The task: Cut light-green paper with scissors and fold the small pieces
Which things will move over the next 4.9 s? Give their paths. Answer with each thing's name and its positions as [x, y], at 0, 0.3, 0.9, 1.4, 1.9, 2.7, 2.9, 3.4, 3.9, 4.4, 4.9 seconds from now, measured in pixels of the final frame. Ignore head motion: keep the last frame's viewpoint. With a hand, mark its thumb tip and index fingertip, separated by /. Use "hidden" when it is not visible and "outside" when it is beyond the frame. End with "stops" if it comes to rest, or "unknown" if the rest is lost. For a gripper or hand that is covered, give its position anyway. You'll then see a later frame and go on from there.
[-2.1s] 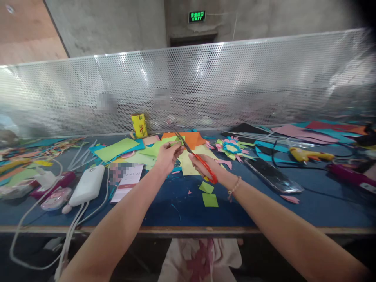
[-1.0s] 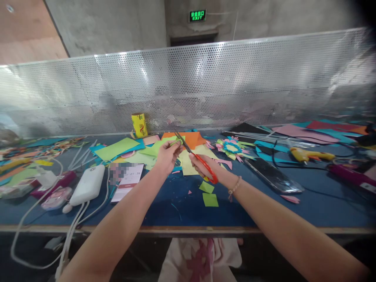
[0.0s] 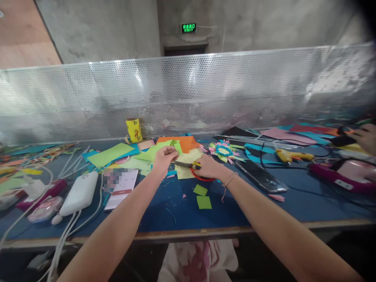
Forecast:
small light-green paper piece: [176, 149] [184, 151] [187, 153] stops
left hand: [179, 152]/[175, 150] [185, 156]/[182, 154] [186, 156]/[186, 154] [184, 158]/[186, 155] [185, 156]/[184, 155] [183, 158]/[186, 155] [185, 156]/[186, 155] [188, 158]/[184, 155] [187, 156]/[184, 156] [184, 154]/[181, 156] [184, 153]/[183, 154]
right hand: [194, 167]/[197, 166] [187, 155]/[185, 156] [187, 156]/[191, 160] [187, 159]/[190, 159] [190, 157]/[190, 154] [190, 155]/[190, 155] [187, 157]/[189, 155] [186, 156]/[188, 156] [186, 155]/[189, 157] [188, 160]/[183, 154] [187, 159]/[183, 153]

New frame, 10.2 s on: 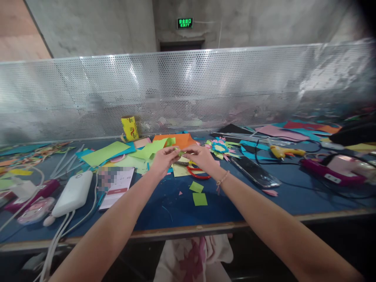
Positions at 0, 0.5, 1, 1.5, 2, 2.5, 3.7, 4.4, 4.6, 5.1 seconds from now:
left hand: [181, 150]/[180, 148] [182, 155]/[182, 149] [181, 156]/[180, 153] [182, 156]/[181, 149] [179, 154]/[179, 151] [181, 154]/[180, 156] [180, 150]/[179, 154] [184, 157]/[186, 153] [185, 154]/[186, 153] [182, 154]/[180, 153]
right hand: [182, 155]/[180, 153] [186, 154]/[183, 150] [186, 155]/[185, 152] [183, 154]/[186, 152] [184, 155]/[185, 149] [182, 156]/[184, 151] [182, 156]/[184, 157] [182, 154]/[190, 157] [185, 152]/[190, 155] [185, 156]/[187, 153]

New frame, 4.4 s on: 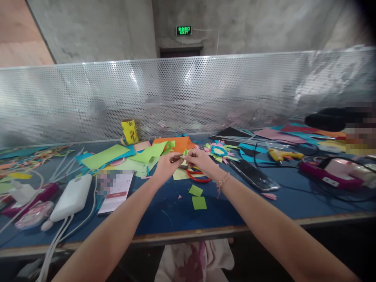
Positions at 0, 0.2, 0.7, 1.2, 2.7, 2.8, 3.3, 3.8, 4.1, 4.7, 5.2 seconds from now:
left hand: [184, 161]/[185, 156] [184, 158]/[185, 156] [181, 157]/[179, 156] [180, 159]/[181, 156] [183, 160]/[180, 154] [184, 160]/[181, 154] [181, 157]/[178, 154] [178, 153]/[177, 151] [180, 153]/[177, 152] [181, 155]/[176, 149] [180, 154]/[175, 149]
right hand: [182, 157]/[189, 160] [184, 155]/[189, 159] [185, 159]/[186, 157] [187, 158]/[186, 155] [184, 158]/[184, 153] [184, 157]/[184, 153] [186, 154]/[184, 153] [190, 152]/[185, 152] [192, 152]/[185, 154] [189, 155]/[186, 156] [189, 158]/[182, 155]

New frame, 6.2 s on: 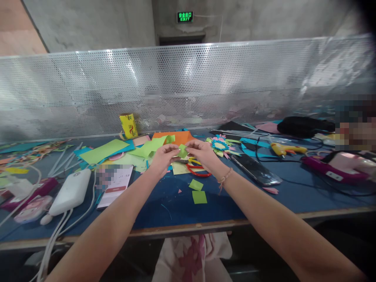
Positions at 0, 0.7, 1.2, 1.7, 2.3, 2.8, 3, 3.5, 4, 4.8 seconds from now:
left hand: [181, 149]/[179, 149] [182, 150]/[181, 150] [178, 147]/[172, 144] [177, 146]/[176, 144] [178, 147]/[178, 144] stops

